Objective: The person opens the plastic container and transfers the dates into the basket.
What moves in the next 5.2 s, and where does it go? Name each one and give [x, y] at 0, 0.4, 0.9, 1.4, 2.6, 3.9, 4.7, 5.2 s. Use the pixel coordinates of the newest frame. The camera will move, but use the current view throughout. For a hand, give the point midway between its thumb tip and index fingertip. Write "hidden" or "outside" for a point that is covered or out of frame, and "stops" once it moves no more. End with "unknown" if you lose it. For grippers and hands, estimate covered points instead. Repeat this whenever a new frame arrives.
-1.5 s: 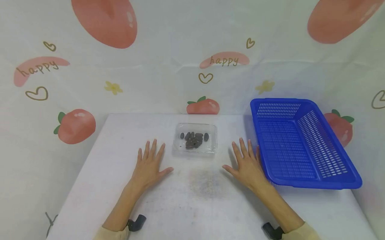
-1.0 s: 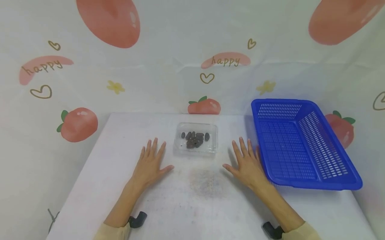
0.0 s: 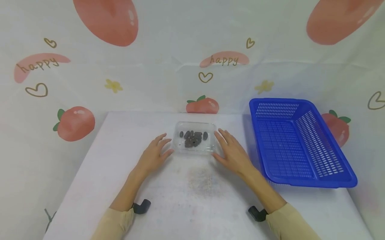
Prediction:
right hand: [212, 143] [202, 140] [191, 140] [181, 144] [173, 148] [173, 147] [174, 138] [173, 135]

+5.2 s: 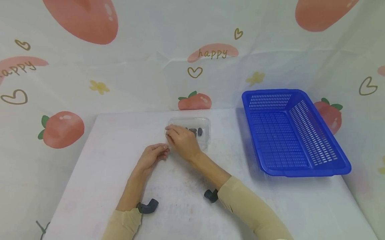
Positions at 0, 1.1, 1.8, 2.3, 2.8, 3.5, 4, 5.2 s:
left hand: [166, 148] [166, 149] [166, 150] [166, 150] [167, 151] [167, 155] [164, 155] [169, 140]
right hand: [165, 134] [168, 119] [190, 105] [207, 100] [209, 108] [209, 117] [208, 121] [189, 138]

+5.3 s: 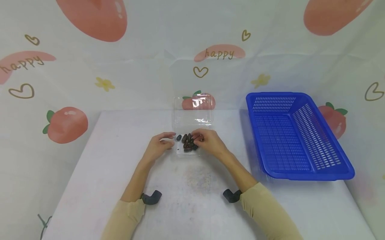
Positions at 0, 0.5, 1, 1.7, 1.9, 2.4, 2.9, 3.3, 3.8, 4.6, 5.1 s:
dark brown date: hidden hidden hidden [187, 149] [186, 148] [187, 138] [198, 129] [213, 120] [232, 108] [257, 99] [261, 101]
right hand: [191, 139] [188, 149] [186, 152] [184, 151] [183, 150] [185, 138] [198, 128] [214, 119] [233, 107] [259, 97] [263, 100]

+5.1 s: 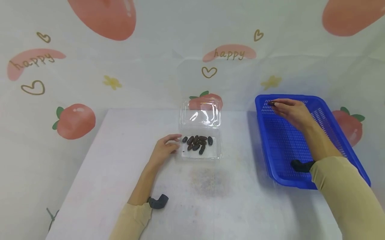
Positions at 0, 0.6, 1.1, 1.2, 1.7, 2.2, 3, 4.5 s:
dark brown date: [272, 103] [270, 114] [267, 122] stops
right hand: [273, 102] [273, 114] [270, 121] [268, 122] [267, 122] [269, 119] [270, 99] [228, 112]

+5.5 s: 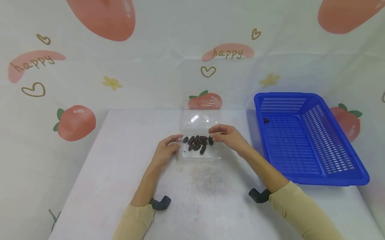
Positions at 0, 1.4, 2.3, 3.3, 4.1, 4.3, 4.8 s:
dark brown date: hidden hidden [200, 145] [199, 141] [213, 137] [221, 135] [246, 123]
right hand: [209, 133] [201, 142] [198, 151] [195, 144] [214, 137] [222, 134] [247, 121]

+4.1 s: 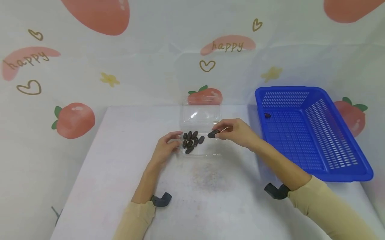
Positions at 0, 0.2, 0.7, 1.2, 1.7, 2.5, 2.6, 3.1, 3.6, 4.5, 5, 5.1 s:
dark brown date: [213, 134] [221, 132] [247, 119] [263, 107] [275, 102] [282, 109] [281, 111] [278, 116] stops
right hand: [213, 134] [222, 131] [248, 117] [265, 105] [278, 100] [285, 108] [284, 110] [283, 115] [279, 117] [283, 104] [271, 100] [269, 99]

